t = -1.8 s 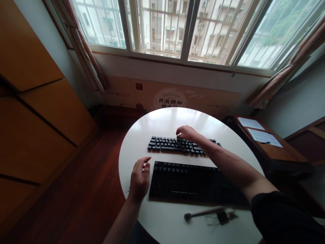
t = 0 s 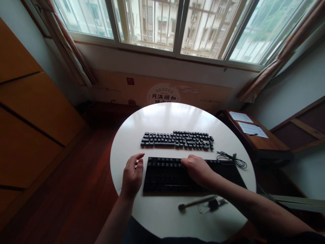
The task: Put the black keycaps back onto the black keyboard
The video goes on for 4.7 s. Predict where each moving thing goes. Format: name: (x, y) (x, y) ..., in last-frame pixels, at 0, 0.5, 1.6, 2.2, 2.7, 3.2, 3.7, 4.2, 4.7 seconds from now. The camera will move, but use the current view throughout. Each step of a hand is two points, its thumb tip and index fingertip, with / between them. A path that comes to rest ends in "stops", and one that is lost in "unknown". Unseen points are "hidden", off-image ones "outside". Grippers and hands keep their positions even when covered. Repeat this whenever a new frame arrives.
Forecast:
black keycap: (174, 131) (174, 131) (188, 157) (187, 163) hidden hidden hidden hidden hidden
black keycap: hidden hidden (177, 132) (177, 132) (177, 132) (177, 132) (176, 131) (192, 155) (192, 163)
right hand: (188, 165)/(187, 169) (180, 132)/(177, 132) (192, 158)/(189, 159) (193, 165)/(191, 167) (192, 165)/(189, 167) (185, 132)/(182, 132) (178, 132)/(176, 131) (194, 153)/(193, 152) (196, 166)/(193, 164)

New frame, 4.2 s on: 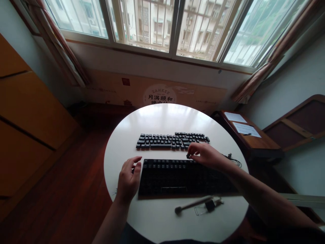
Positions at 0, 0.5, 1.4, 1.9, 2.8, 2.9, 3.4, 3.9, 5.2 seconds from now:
black keycap: (188, 157) (188, 165) hidden hidden hidden hidden hidden hidden hidden
black keycap: (176, 134) (176, 134) (176, 134) (176, 133) (192, 165) (191, 165) hidden hidden hidden
black keycap: hidden hidden hidden hidden (180, 133) (180, 133) (180, 133) (179, 133) (197, 164)
right hand: (191, 155)/(189, 154) (192, 168)/(190, 165) (182, 136)/(180, 136) (176, 133)/(175, 132) (195, 167)/(196, 167) (195, 167)/(196, 168) (193, 158)/(193, 159) (180, 133)/(178, 132) (200, 167)/(198, 167)

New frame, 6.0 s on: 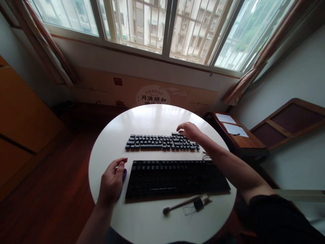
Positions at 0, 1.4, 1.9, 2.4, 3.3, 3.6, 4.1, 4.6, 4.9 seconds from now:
black keycap: (173, 134) (192, 166) (192, 166) hidden hidden hidden hidden hidden hidden
black keycap: hidden (179, 134) (179, 134) (179, 134) (199, 159) (200, 164) hidden hidden hidden
right hand: (180, 133)/(177, 133) (196, 168)/(191, 168) (196, 164)/(190, 167) (181, 133)/(178, 134) (202, 160)/(201, 160) (203, 167)/(201, 167) (202, 166)/(203, 169) (199, 157)/(197, 158) (186, 132)/(184, 132)

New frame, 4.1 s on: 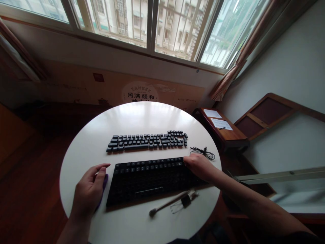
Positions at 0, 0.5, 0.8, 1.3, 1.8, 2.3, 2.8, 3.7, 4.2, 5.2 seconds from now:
black keycap: (169, 131) (169, 131) (169, 131) (168, 132) (190, 158) (189, 160) hidden hidden hidden hidden
black keycap: hidden hidden hidden hidden (171, 131) (171, 131) (171, 131) (174, 125) (195, 158) hidden
right hand: (189, 163)/(190, 166) (186, 155)/(184, 155) (173, 130)/(171, 130) (169, 132)/(167, 131) (191, 161)/(191, 161) (192, 163)/(193, 165) (183, 138)/(181, 138) (176, 127)/(174, 127) (199, 162)/(198, 162) (184, 134)/(182, 135)

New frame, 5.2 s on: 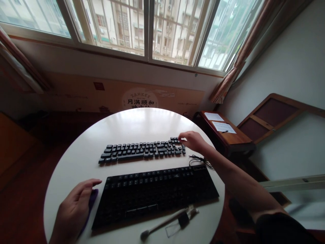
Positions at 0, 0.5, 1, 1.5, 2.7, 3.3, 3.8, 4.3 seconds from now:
black keycap: (172, 138) (172, 139) (197, 152) (198, 169) hidden hidden hidden hidden
black keycap: hidden hidden (175, 138) (175, 138) (175, 138) (174, 138) (172, 135) (197, 151)
right hand: (182, 142)/(180, 142) (173, 138)/(170, 138) (199, 154)/(202, 154) (202, 173)/(201, 173) (190, 148)/(188, 148) (177, 138)/(174, 138) (174, 135)/(171, 135) (198, 152)/(197, 150)

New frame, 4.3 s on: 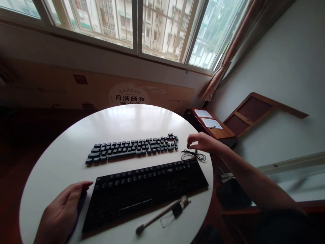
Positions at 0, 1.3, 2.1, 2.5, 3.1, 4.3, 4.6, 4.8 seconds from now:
black keycap: (188, 146) (185, 162) hidden hidden hidden hidden hidden hidden
black keycap: (170, 135) (170, 135) (169, 135) (171, 130) (197, 164) hidden hidden hidden
black keycap: hidden hidden hidden (172, 135) (172, 135) (172, 135) (172, 133) (178, 131)
left hand: (79, 189)/(88, 186) (81, 189)/(89, 185) (80, 189)/(89, 187) (81, 190)/(89, 187) (84, 187)/(89, 185) stops
right hand: (189, 147)/(188, 145) (194, 165)/(189, 164) (171, 135)/(170, 133) (173, 133)/(171, 132) (198, 165)/(194, 164) (172, 135)/(172, 133) (171, 133)/(173, 132) (177, 133)/(178, 131)

